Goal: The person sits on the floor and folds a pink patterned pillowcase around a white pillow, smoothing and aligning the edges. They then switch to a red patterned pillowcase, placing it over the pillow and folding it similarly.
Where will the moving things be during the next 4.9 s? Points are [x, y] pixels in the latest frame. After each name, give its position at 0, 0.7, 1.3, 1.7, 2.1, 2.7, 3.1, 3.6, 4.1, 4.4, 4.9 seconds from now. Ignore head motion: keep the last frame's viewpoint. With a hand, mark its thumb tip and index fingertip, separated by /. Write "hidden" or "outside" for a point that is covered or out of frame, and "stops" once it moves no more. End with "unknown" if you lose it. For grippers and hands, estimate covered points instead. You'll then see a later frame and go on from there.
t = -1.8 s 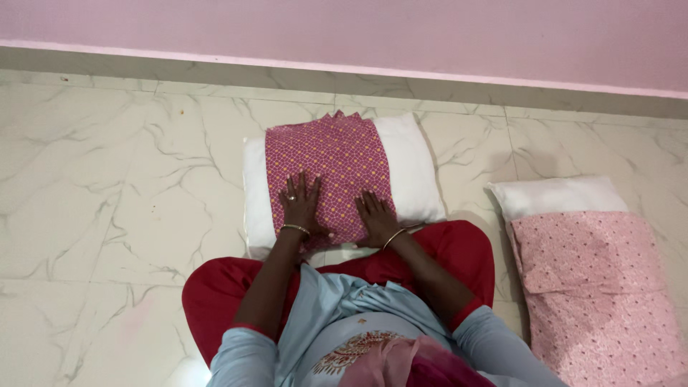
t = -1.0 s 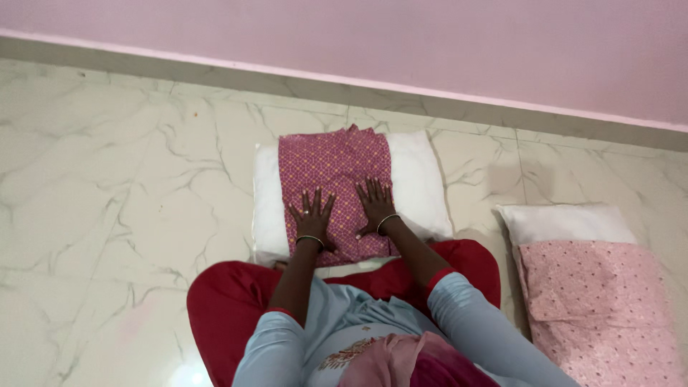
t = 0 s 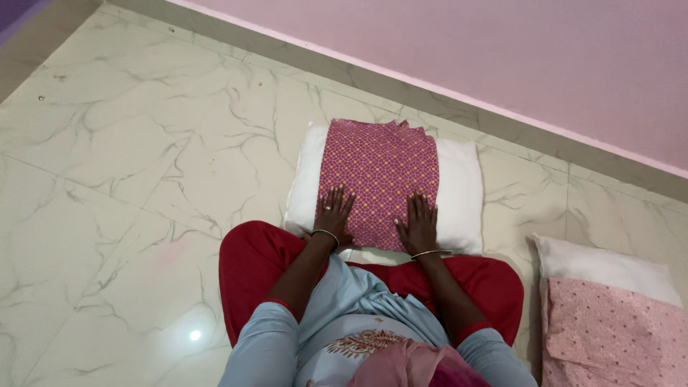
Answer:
left hand: [353, 240]/[353, 191] [360, 235]/[354, 190] [361, 222]/[348, 227] [360, 220]/[349, 216] [353, 234]/[325, 181] [350, 239]/[328, 186] [345, 204]/[296, 176] [340, 203]/[305, 192] [341, 202]/[309, 196] [344, 203]/[311, 209] [365, 249]/[349, 241]
right hand: [397, 220]/[411, 197] [399, 217]/[413, 196] [409, 217]/[416, 230] [413, 215]/[419, 224] [412, 226]/[458, 192] [408, 227]/[451, 196] [449, 197]/[489, 205] [453, 201]/[474, 222] [458, 202]/[470, 220] [472, 203]/[490, 216] [390, 222]/[429, 200]

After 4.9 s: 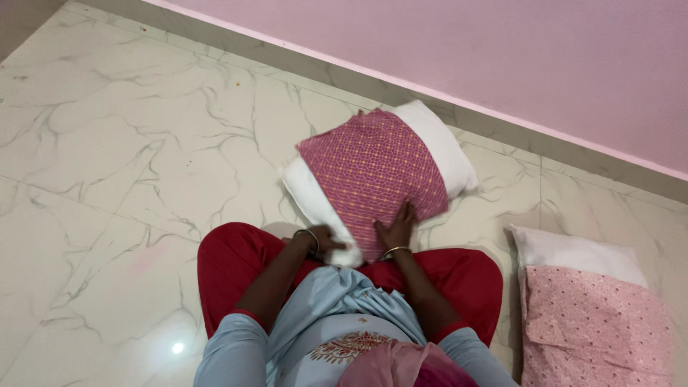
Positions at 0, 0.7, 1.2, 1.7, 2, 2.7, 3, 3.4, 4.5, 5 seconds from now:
white pillow with dark pink patterned cover: [376, 180] [374, 172] [360, 171] [360, 170] [358, 169] [361, 172] [363, 169] [362, 171] [376, 157] [379, 154]
left hand: [348, 246]/[332, 239] [317, 198]/[303, 194] [333, 228]/[319, 223] [302, 199]/[287, 191] [288, 202]/[284, 196] [340, 258]/[341, 197] [341, 251]/[343, 194] [336, 247]/[340, 193] [335, 217]/[339, 196] [353, 235]/[349, 198]
right hand: [373, 218]/[410, 196] [381, 227]/[407, 207] [399, 209]/[425, 195] [402, 206]/[424, 196] [382, 215]/[393, 195] [355, 238]/[379, 199] [355, 235]/[380, 197] [356, 253]/[380, 204] [364, 236]/[384, 196] [360, 237]/[366, 199]

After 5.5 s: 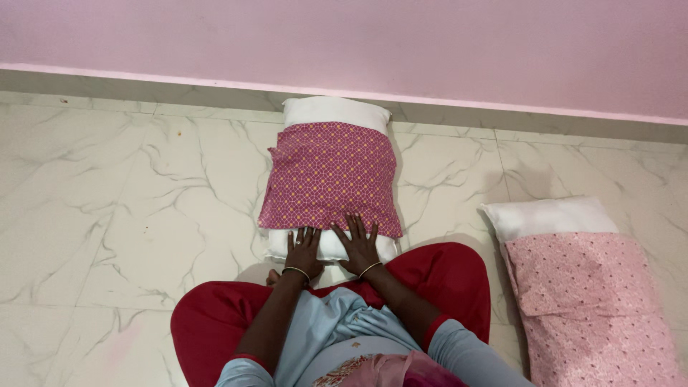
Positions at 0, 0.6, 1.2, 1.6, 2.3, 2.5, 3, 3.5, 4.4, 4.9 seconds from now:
white pillow with dark pink patterned cover: [333, 177] [332, 178] [332, 183] [332, 182] [326, 181] [326, 183] [323, 178] [326, 187] [330, 190] [324, 192]
left hand: [325, 263]/[317, 226] [315, 256]/[317, 227] [326, 280]/[320, 235] [328, 269]/[320, 234] [314, 245]/[306, 228] [315, 246]/[307, 229] [326, 251]/[310, 226] [328, 267]/[322, 239] [304, 241]/[270, 222] [304, 251]/[277, 231]
right hand: [338, 261]/[333, 222] [340, 263]/[334, 224] [339, 274]/[335, 228] [339, 271]/[334, 227] [342, 309]/[341, 296] [350, 301]/[356, 290] [383, 328]/[399, 295] [356, 326]/[361, 298] [342, 231]/[362, 201] [336, 237]/[354, 200]

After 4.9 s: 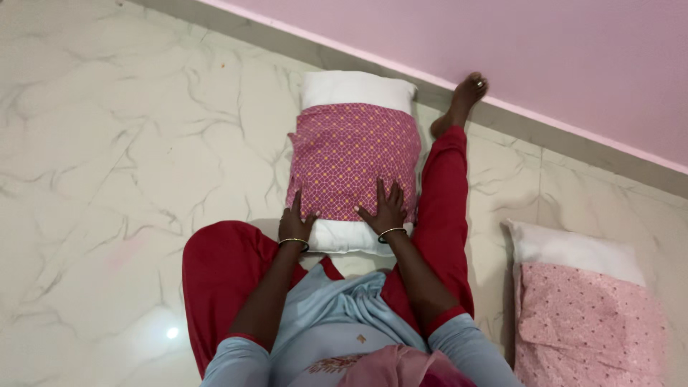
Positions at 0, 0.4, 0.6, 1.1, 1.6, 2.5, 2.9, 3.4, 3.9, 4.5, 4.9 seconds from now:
white pillow with dark pink patterned cover: [355, 162] [347, 171] [354, 175] [344, 176] [347, 175] [344, 161] [343, 155] [346, 156] [347, 157] [344, 161] [342, 160]
left hand: [319, 215]/[297, 188] [311, 224]/[283, 198] [314, 215]/[297, 183] [332, 193]/[321, 166] [333, 193]/[322, 168] [307, 197]/[284, 177] [279, 190]/[264, 186] [277, 190]/[273, 202] [276, 186]/[269, 186] [280, 195]/[257, 186] [270, 198]/[256, 190]
right hand: [354, 210]/[381, 179] [347, 231]/[374, 190] [347, 235]/[375, 195] [349, 187]/[370, 160] [349, 186]/[370, 163] [350, 192]/[370, 170] [385, 193]/[401, 179] [386, 195]/[416, 186] [402, 195]/[417, 184] stops

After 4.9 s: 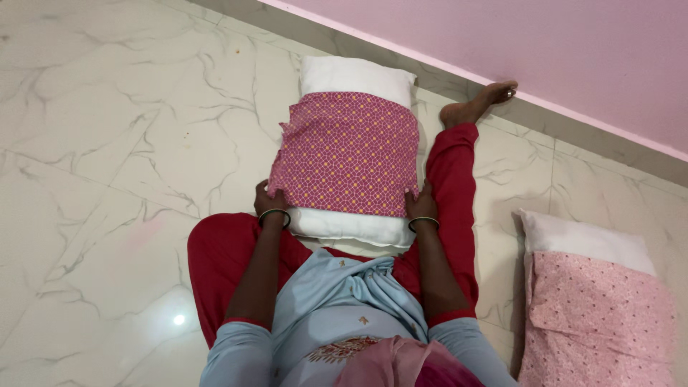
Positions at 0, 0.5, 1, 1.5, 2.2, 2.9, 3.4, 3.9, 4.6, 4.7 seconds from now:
white pillow with dark pink patterned cover: [351, 152] [352, 151] [348, 157] [351, 160] [349, 177] [354, 178] [354, 180] [347, 172] stops
left hand: [280, 189]/[266, 181] [300, 181]/[282, 160] [333, 193]/[314, 168] [334, 200]/[317, 170] [342, 153]/[326, 133] [347, 174]/[308, 136] [341, 173]/[306, 142] [339, 219]/[300, 191] [338, 223]/[300, 185] [332, 220]/[297, 188]
right hand: [408, 190]/[426, 177] [408, 190]/[421, 171] [367, 193]/[390, 172] [371, 197]/[398, 176] [346, 181]/[355, 153] [361, 158]/[394, 139] [365, 159]/[394, 140] [360, 205]/[385, 181] [363, 205]/[393, 184] [367, 202]/[394, 183]

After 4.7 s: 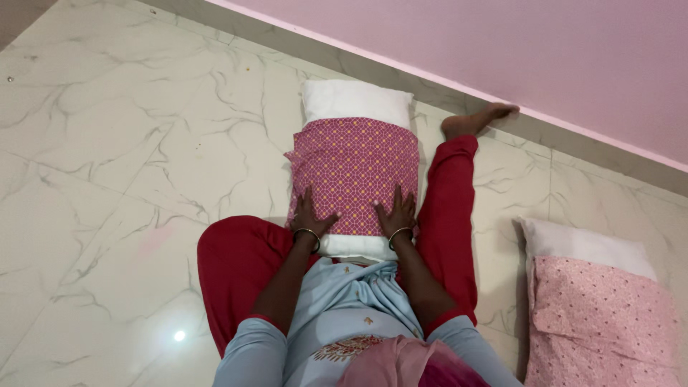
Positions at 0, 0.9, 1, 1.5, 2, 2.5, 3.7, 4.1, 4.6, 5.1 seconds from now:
left hand: [341, 218]/[307, 187] [335, 211]/[309, 199] [336, 209]/[317, 195] [338, 211]/[308, 199] [361, 206]/[354, 184] [354, 222]/[350, 196] [353, 218]/[349, 195] [345, 209]/[341, 187] [345, 210]/[339, 186] [347, 215]/[340, 189]
right hand: [374, 201]/[400, 183] [383, 201]/[417, 193] [383, 201]/[414, 194] [385, 202]/[410, 198] [363, 207]/[377, 181] [360, 215]/[373, 190] [359, 209]/[373, 184] [371, 204]/[388, 180] stops

